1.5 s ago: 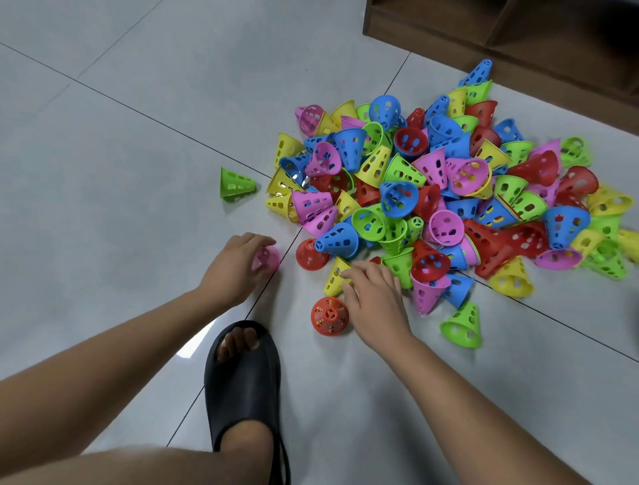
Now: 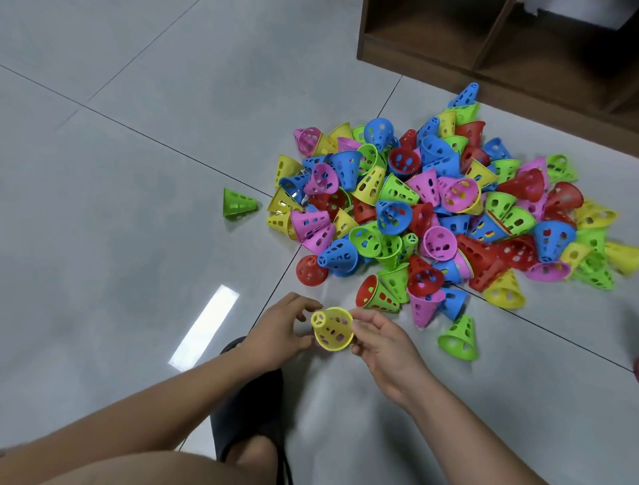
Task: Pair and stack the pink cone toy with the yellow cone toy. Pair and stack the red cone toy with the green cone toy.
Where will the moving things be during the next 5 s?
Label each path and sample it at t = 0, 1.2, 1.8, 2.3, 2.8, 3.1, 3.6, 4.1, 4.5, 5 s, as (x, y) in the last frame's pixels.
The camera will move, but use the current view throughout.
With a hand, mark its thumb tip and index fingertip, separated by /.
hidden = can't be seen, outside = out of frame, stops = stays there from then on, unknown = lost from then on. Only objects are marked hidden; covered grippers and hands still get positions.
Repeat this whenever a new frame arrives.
green cone toy: (238, 204) (237, 235) (314, 271) (332, 326) (322, 347) hidden hidden hidden hidden hidden
blue cone toy: (339, 256) (339, 244) (366, 253) (381, 333) (339, 335) (337, 331) (337, 331) (337, 331) (337, 331) hidden
red cone toy: (312, 270) (312, 270) (312, 270) (312, 270) (312, 270) (309, 271) (309, 281) (332, 302) (338, 320) (338, 336)
green cone toy: (382, 295) (382, 295) (382, 295) (382, 295) (382, 295) (382, 295) (369, 305) (383, 304) (391, 321) (386, 331)
red cone toy: (366, 291) (366, 291) (366, 291) (366, 291) (366, 291) (366, 291) (357, 295) (373, 271) (357, 269) (357, 269)
left hand: (314, 341)/(321, 311) (236, 243)/(234, 229) (319, 286)/(320, 261) (341, 346)/(347, 318) (303, 333)/(323, 298) (304, 292)/(313, 272) (306, 290)/(308, 269) (324, 308)/(327, 283) (333, 327)/(337, 298) (334, 350)/(342, 325)
right hand: (352, 324)/(347, 316) (324, 239)/(326, 265) (353, 255)/(364, 267) (361, 344)/(388, 327) (337, 356)/(345, 328) (365, 347)/(364, 322) (370, 328)/(376, 299) (372, 314)/(396, 308) (378, 334)/(405, 321) (372, 353)/(402, 332)

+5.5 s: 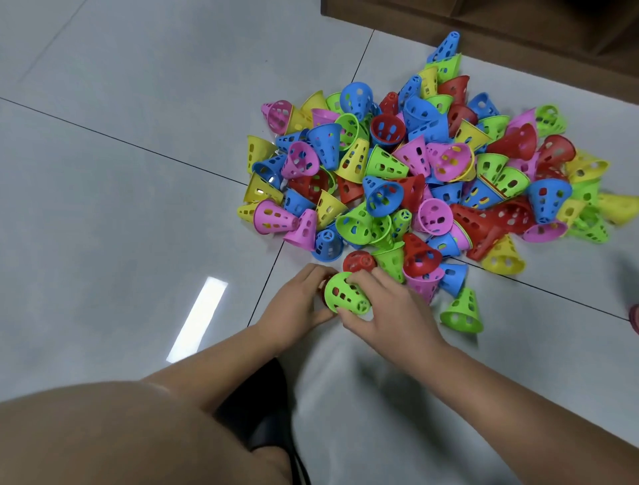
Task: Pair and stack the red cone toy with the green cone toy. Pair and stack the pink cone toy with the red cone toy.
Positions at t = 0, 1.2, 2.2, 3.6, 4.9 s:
red cone toy: (420, 256) (420, 256) (409, 264) (349, 278) hidden
pink cone toy: (274, 217) (272, 240) (338, 288) (327, 289) hidden
pink cone toy: (303, 230) (303, 230) (303, 230) (303, 230) (302, 260)
yellow cone toy: (247, 212) (247, 212) (247, 212) (280, 260) (338, 289)
pink cone toy: (425, 284) (425, 284) (425, 284) (425, 284) (402, 299)
left hand: (342, 310)/(338, 276) (275, 253)/(271, 227) (341, 302)/(341, 272) (288, 279)/(274, 253) (302, 285)/(311, 262)
right hand: (342, 311)/(351, 286) (382, 267)/(384, 244) (400, 271)/(409, 254) (346, 285)/(365, 238) (401, 302)/(409, 292)

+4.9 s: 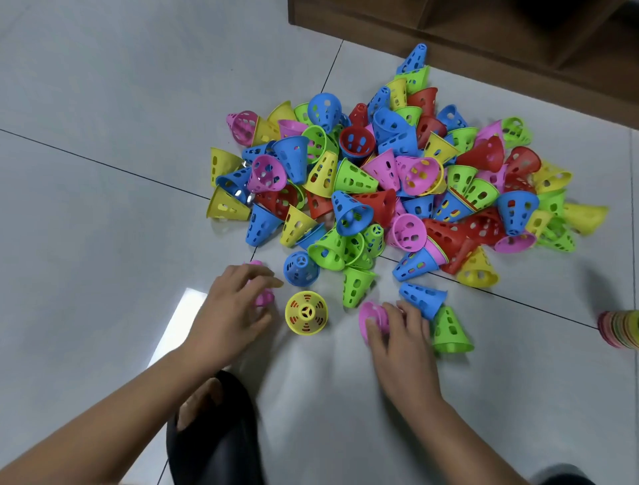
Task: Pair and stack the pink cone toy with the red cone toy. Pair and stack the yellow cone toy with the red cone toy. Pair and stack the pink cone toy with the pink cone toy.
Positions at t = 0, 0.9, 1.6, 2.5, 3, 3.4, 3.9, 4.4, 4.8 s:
pink cone toy: (262, 287) (246, 281) (297, 326) hidden hidden hidden hidden hidden hidden
pink cone toy: (373, 320) (370, 313) (307, 304) (300, 312) (300, 312) (300, 312) hidden hidden hidden
blue cone toy: (424, 299) (424, 299) (424, 299) (406, 306) (379, 303) (317, 297) (301, 307) hidden hidden
blue cone toy: (301, 268) (301, 268) (301, 268) (296, 269) (287, 274) (278, 272) (268, 250) (304, 306) (311, 300)
green cone toy: (450, 332) (450, 332) (450, 332) (450, 332) (450, 332) (450, 332) (450, 332) (450, 332) (430, 323)
left hand: (268, 308)/(277, 284) (261, 296)/(251, 259) (310, 339)/(309, 288) (292, 291)/(295, 263) (295, 279)/(288, 260) (284, 278)/(283, 257) (264, 252)/(261, 228) (305, 308)/(311, 281) (317, 307)/(323, 280)
right hand: (374, 322)/(382, 310) (352, 318)/(373, 283) (312, 308)/(320, 268) (402, 320)/(413, 295) (361, 312)/(374, 286) (302, 311)/(316, 274) (295, 317)/(307, 293) (347, 326)/(353, 299) (422, 322)/(442, 314)

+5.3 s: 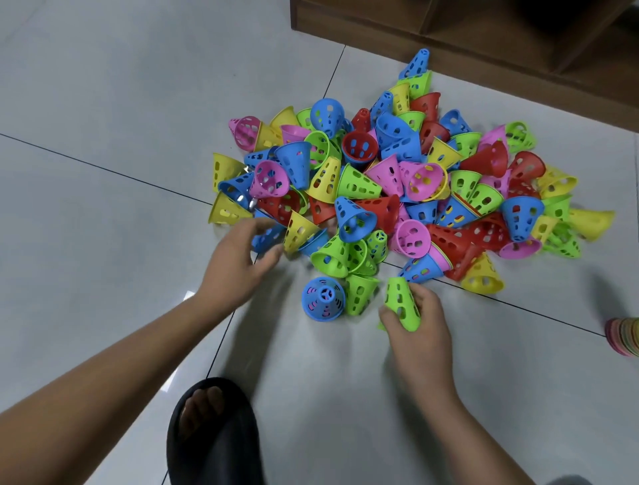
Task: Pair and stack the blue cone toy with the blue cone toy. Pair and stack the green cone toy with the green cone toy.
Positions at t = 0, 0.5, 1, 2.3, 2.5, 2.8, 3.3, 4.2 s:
green cone toy: (401, 304) (327, 266) (317, 297) hidden hidden hidden hidden hidden
blue cone toy: (267, 236) (271, 248) (260, 265) (323, 293) (318, 305) (314, 314) (314, 314) hidden
green cone toy: (359, 293) (359, 293) (359, 293) (366, 268) (345, 276) (333, 291) (320, 293) (324, 302)
left hand: (281, 246)/(275, 225) (266, 245)/(257, 236) (257, 283)/(240, 243) (337, 313)/(328, 272) (334, 321)/(328, 283) (304, 324)/(314, 282) (295, 245)/(306, 239) (289, 245)/(307, 213)
right hand: (384, 309)/(405, 287) (315, 280)/(334, 250) (336, 322)/(336, 286) (393, 266)/(389, 259) (370, 273)/(364, 267) (362, 291)/(362, 286) (350, 286)/(349, 281) (362, 307)/(355, 273)

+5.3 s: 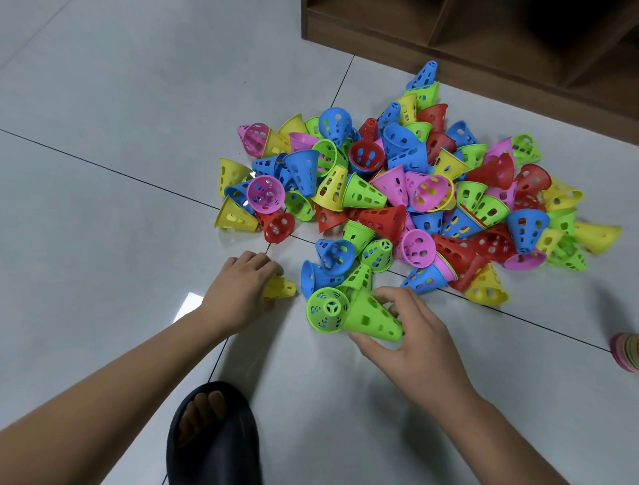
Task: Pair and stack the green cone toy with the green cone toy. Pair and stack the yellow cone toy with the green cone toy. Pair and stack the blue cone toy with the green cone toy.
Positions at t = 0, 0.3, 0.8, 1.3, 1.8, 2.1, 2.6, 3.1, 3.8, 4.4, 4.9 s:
green cone toy: (371, 316) (328, 311) (336, 320) hidden hidden hidden hidden hidden hidden hidden hidden
yellow cone toy: (279, 288) (269, 263) (317, 284) (329, 314) (325, 313) (325, 313) (325, 313) (325, 313) hidden hidden hidden
green cone toy: (357, 280) (357, 280) (357, 280) (354, 286) (369, 293) (373, 308) (383, 290) (341, 299) hidden hidden hidden
blue cone toy: (315, 279) (315, 279) (315, 279) (315, 279) (320, 276) (312, 279) (282, 280) (285, 257) (331, 315) stops
blue cone toy: (335, 256) (335, 256) (335, 256) (335, 256) (335, 256) (335, 256) (335, 256) (335, 256) (335, 256) (324, 275) (294, 266)
green cone toy: (376, 255) (376, 255) (376, 255) (376, 255) (376, 255) (376, 255) (376, 255) (376, 255) (376, 255) (368, 272) (371, 263)
left hand: (280, 301)/(278, 274) (283, 272)/(269, 251) (328, 299)/(315, 261) (339, 332)/(337, 293) (329, 264)/(326, 244) (318, 287)/(305, 262) (277, 299)/(275, 268) (295, 274)/(283, 242) (328, 294)/(331, 277) (306, 293)/(322, 260) (300, 287)/(293, 250)
right hand: (354, 335)/(373, 303) (325, 332)/(337, 295) (335, 340)/(347, 299) (356, 297)/(359, 272) (355, 303)/(363, 296) (355, 326)/(378, 287) (366, 300)/(379, 278) (324, 314)/(333, 274) (377, 283)/(382, 249) (371, 275)/(376, 261) (379, 266)/(391, 243)

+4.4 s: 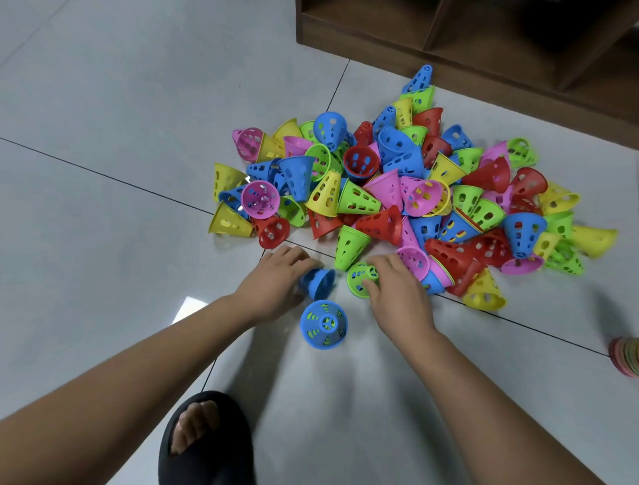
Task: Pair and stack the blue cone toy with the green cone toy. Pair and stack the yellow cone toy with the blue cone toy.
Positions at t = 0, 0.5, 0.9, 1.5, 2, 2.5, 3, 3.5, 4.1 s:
blue cone toy: (318, 282) (286, 275) (304, 304) hidden hidden hidden hidden hidden hidden
green cone toy: (362, 279) (363, 272) (375, 290) (323, 326) (318, 326) (318, 326) (318, 326) (318, 326) hidden
blue cone toy: hidden (347, 288) (347, 288) (347, 288) (347, 288) (348, 288) (357, 299) (345, 330) hidden
yellow cone toy: (229, 222) (229, 222) (229, 222) (229, 222) (231, 225) (214, 237) (226, 250) (276, 259) (327, 326)
left hand: (301, 299)/(317, 265) (294, 294)/(287, 256) (300, 323)/(313, 278) (282, 328)/(299, 283) (229, 249)/(231, 214) (208, 262)/(202, 236) (234, 266)/(217, 237) (282, 275)/(256, 233) (330, 344)/(329, 301)
right hand: (367, 281)/(371, 267) (373, 273)/(386, 249) (399, 291)/(411, 273) (323, 335)/(326, 310) (348, 305)/(350, 287) (359, 304)/(353, 278) (362, 304)/(371, 276) (353, 328)/(379, 277) (340, 352)/(350, 307)

